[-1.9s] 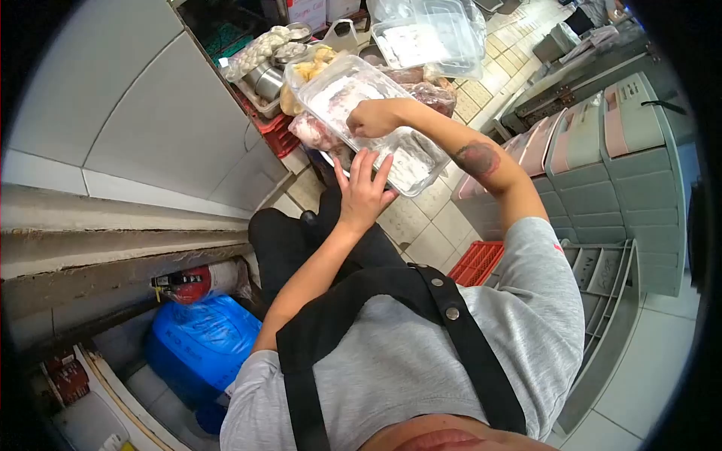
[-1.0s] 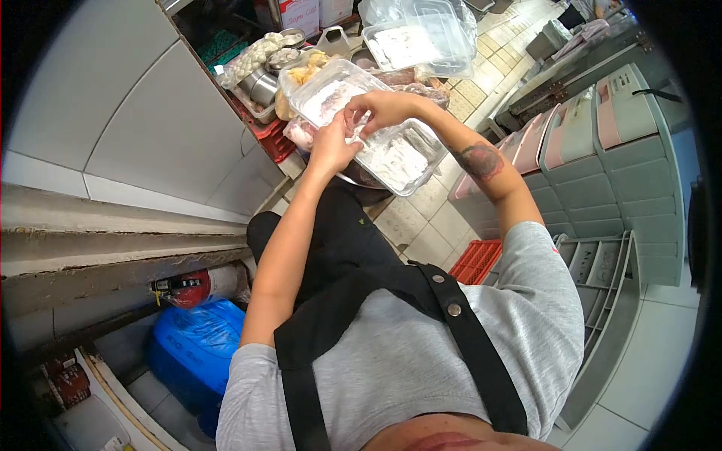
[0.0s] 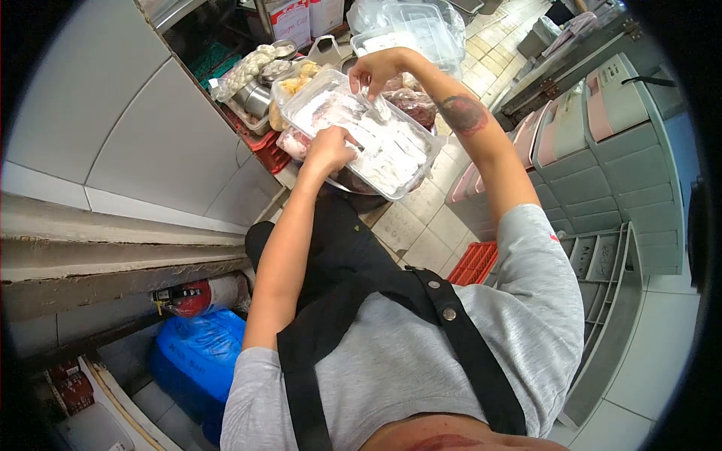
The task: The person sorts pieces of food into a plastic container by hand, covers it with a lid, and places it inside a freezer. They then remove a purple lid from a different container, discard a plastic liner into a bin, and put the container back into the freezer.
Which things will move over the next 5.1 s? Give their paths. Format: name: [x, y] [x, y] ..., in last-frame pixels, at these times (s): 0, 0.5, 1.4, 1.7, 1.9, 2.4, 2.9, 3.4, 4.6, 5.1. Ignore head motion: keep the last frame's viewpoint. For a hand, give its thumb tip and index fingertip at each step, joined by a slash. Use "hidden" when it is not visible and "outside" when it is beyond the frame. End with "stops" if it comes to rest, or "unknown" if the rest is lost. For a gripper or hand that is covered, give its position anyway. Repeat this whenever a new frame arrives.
left hand: [352, 157]/[351, 145] [352, 130]/[347, 114] [373, 121]/[360, 109] [376, 123]/[359, 111] [383, 111]/[376, 115] [365, 110]/[365, 117] [396, 117]/[399, 121] [397, 160]/[364, 129] [405, 177]/[382, 145] [369, 138]/[363, 130]
right hand: [373, 101]/[357, 93] [376, 115]/[364, 100] [391, 119]/[380, 109] [401, 118]/[395, 99] [400, 116]/[394, 101] [401, 116]/[396, 102] [400, 119]/[393, 106] [379, 66]/[364, 48] [378, 138]/[345, 113] [387, 131]/[360, 117]

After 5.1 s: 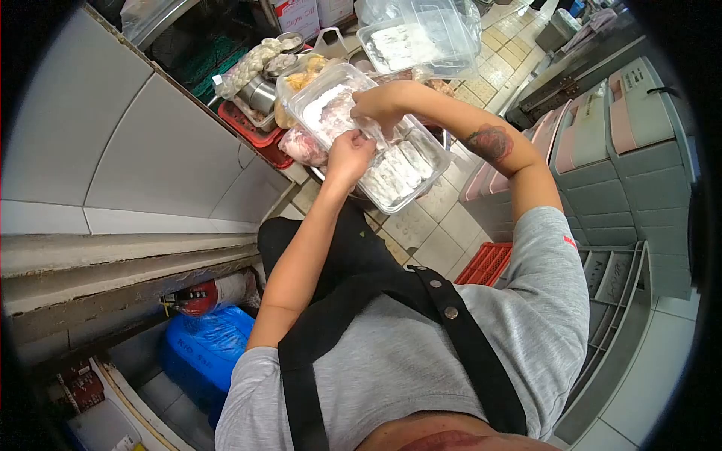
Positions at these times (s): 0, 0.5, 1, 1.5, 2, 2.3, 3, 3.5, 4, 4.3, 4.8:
clear plastic lid: [440, 37] [440, 37] [440, 37] [440, 37] [440, 37] [435, 26] [473, 24] [387, 10] [284, 50] [280, 55] [283, 56]
large slab of white floured food: [403, 46] [403, 46] [403, 46] [403, 46] [403, 46] [403, 46] [403, 46] [403, 46] [403, 46] [403, 46] [381, 47]
left hand: [373, 143]/[368, 134] [366, 140]/[346, 117] [332, 132]/[322, 119] [336, 142]/[328, 130] [343, 142]/[342, 135] [343, 142]/[342, 135] [349, 141]/[343, 128] [358, 60]/[346, 56] [291, 78]/[291, 76] stops
right hand: [392, 136]/[364, 120] [370, 128]/[359, 113] [342, 137]/[335, 120] [356, 151]/[344, 139] [349, 84]/[346, 73] [438, 37]/[467, 37] [499, 44]/[488, 47] [433, 30]/[426, 36] [406, 38]/[430, 45] [398, 47]/[420, 52] [391, 56]/[408, 59]

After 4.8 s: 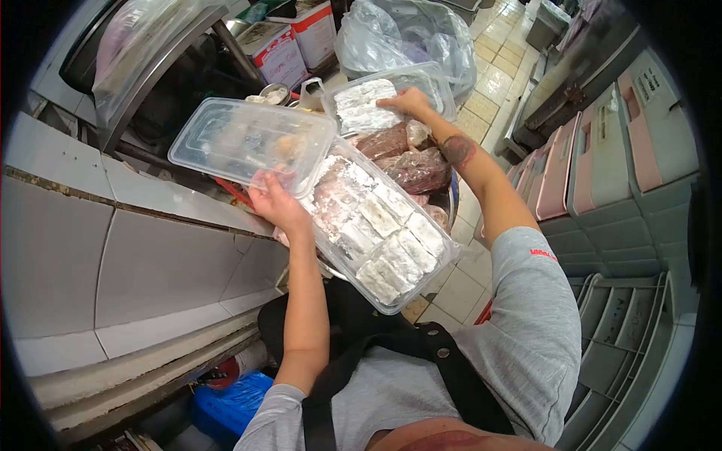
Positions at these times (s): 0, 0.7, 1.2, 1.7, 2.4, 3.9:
clear plastic lid: [253, 145] [214, 172] [118, 199] [89, 224] [119, 206] [125, 211]
smaller clear plastic container: [388, 101] [380, 170] stops
large slab of white floured food: [365, 106] [375, 99] [308, 158] [276, 223] [306, 213] [283, 204]
left hand: [267, 174]/[265, 169] [262, 185]/[255, 181] [194, 186]/[188, 179] [184, 203]/[180, 198] [203, 204]/[196, 197] [210, 219]/[202, 213]
right hand: [380, 106]/[400, 105] [407, 81]/[408, 75] [325, 97]/[302, 67] [276, 161]/[260, 150] [296, 175]/[292, 170] [328, 155]/[307, 128]

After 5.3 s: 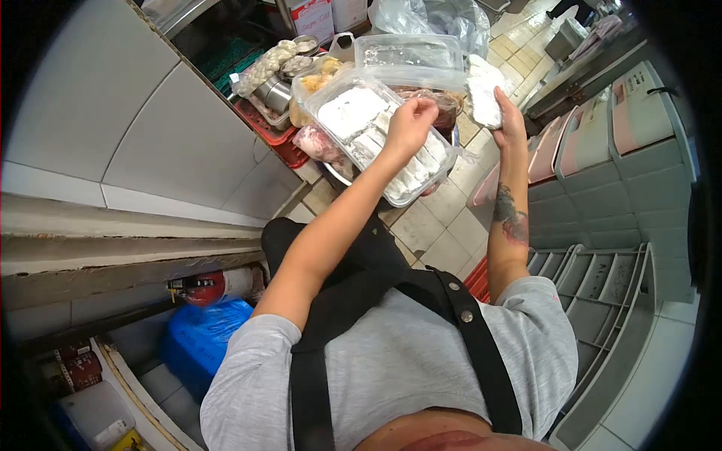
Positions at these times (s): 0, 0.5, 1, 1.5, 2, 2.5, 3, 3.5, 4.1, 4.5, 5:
large slab of white floured food: [485, 91] [446, 101] [442, 110] [439, 112] [436, 109] [433, 111] [431, 109] [410, 79] [382, 95] [353, 105] [353, 107]
small chunk of white floured food: hidden hidden hidden hidden hidden hidden hidden hidden hidden [400, 56] [383, 63]
flat chunk of white floured food: [351, 112] [360, 109] [362, 104] [361, 105] [359, 97] [363, 101] [351, 110] [340, 116] stops
left hand: [436, 112]/[429, 104] [344, 138]/[348, 111] [347, 134]/[343, 103] [347, 136]/[341, 102] [349, 125]/[336, 89] [345, 134]/[344, 97] [359, 123]/[351, 106] [410, 77]/[406, 77] [398, 95]/[383, 84] [358, 87]/[350, 90] [329, 97]/[344, 105]
right hand: [495, 88]/[484, 86] [456, 97]/[450, 94] [453, 105]/[450, 106] [448, 107]/[447, 108] [445, 105]/[447, 108] [443, 106]/[447, 108] [442, 104]/[444, 105] [420, 82]/[420, 78] [386, 51]/[384, 67] [409, 32]/[395, 49] [381, 43]/[374, 58]

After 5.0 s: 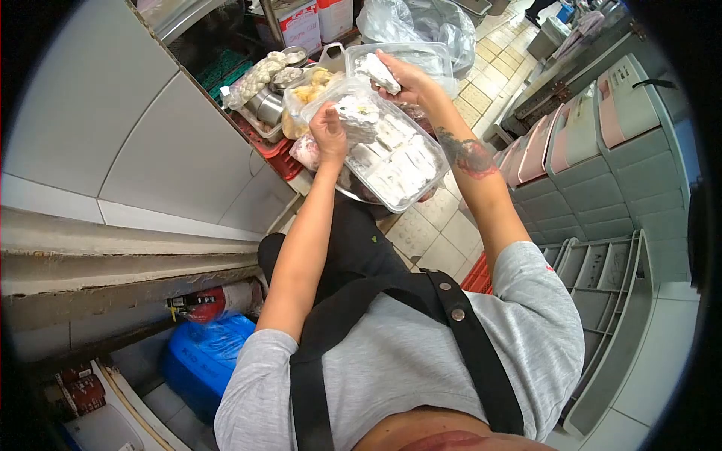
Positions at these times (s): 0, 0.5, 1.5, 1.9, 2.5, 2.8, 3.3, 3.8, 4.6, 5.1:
large slab of white floured food: [357, 117] [302, 93] [308, 105] [310, 105] [365, 129] [374, 142] stops
small chunk of white floured food: [378, 72] [333, 90] [335, 108] [333, 109] [358, 69] [353, 84] [349, 96] stops
left hand: [329, 108]/[342, 115] [255, 96]/[274, 86] [260, 110]/[279, 102] [264, 110]/[280, 104] [342, 108]/[332, 114] [347, 94]/[344, 98] [334, 88]/[346, 90] [333, 91]/[346, 93] [330, 83]/[345, 88] [320, 83]/[342, 76]
right hand: [376, 53]/[369, 68] [331, 100]/[322, 84] [345, 114]/[329, 103] [347, 111]/[333, 100] [371, 67]/[365, 73] [370, 83]/[358, 84] [351, 79]/[352, 85] [356, 77]/[356, 84] [358, 70]/[358, 85] [361, 66]/[368, 89]

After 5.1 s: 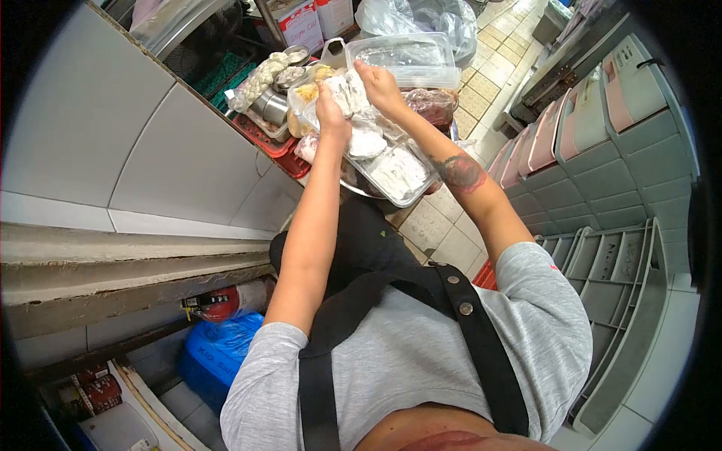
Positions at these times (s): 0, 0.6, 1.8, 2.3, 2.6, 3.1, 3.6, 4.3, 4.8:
large slab of white floured food: [365, 140] [365, 140] [365, 140] [342, 126] [339, 99] [354, 93] [321, 99] [296, 112] [284, 120]
small chunk of white floured food: [346, 92] [361, 79] [342, 97] hidden hidden hidden hidden hidden hidden
left hand: [318, 82]/[339, 73] [331, 88]/[330, 95] [322, 123]/[327, 115] [326, 105]/[321, 102] [333, 94]/[339, 94] [339, 107]/[329, 102] [329, 98]/[321, 92] [324, 105]/[311, 100] [313, 107]/[305, 104]
right hand: [356, 62]/[366, 84] [362, 60]/[355, 69] [356, 97]/[340, 90] [360, 138]/[335, 92] [336, 105]/[332, 66] [353, 80]/[364, 68] [365, 105]/[366, 92] [378, 135]/[383, 118] [363, 96]/[362, 80]

